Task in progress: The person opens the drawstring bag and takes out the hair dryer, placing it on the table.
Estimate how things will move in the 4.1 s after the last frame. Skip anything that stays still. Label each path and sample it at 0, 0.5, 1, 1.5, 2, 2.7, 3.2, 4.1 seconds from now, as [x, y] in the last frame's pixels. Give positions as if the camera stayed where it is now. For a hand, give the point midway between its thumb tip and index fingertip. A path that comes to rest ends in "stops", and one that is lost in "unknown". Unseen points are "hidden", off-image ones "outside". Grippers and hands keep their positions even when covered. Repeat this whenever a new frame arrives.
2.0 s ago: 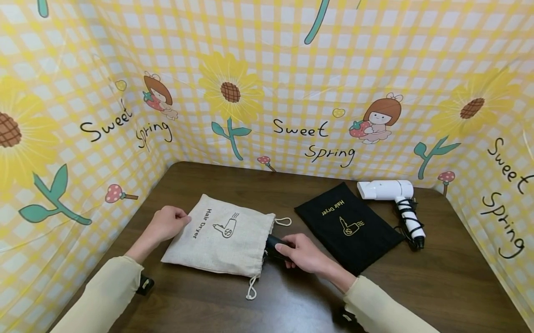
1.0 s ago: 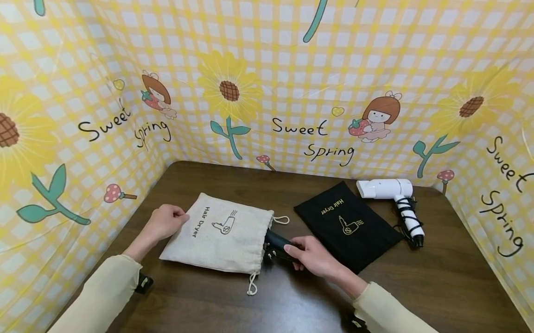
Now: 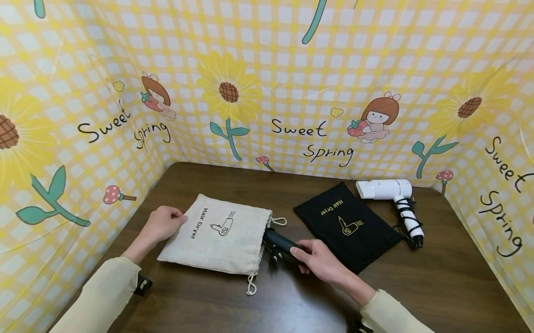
dark green hair dryer: [271, 237] [273, 236] [273, 235] [274, 234] [274, 232] [276, 229] [280, 228] [285, 224]
right hand: [282, 251] [285, 250] [287, 250] [288, 250] [290, 251] [293, 248] [297, 246] [304, 245]

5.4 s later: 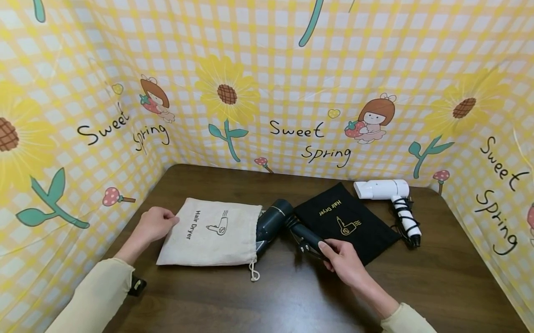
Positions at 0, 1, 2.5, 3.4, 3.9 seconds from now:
dark green hair dryer: [287, 219] [291, 217] [286, 199] [278, 190] [274, 189]
left hand: [171, 221] [172, 217] [198, 238] stops
right hand: [308, 243] [315, 241] [308, 224] [295, 215] [289, 208]

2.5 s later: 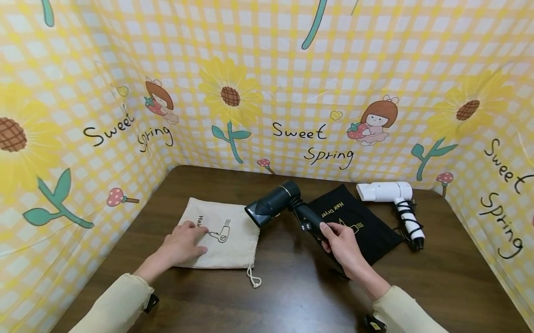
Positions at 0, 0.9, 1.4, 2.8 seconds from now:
dark green hair dryer: [288, 201] [280, 192] [277, 190] [276, 190]
right hand: [310, 225] [297, 216] [291, 210] [283, 210]

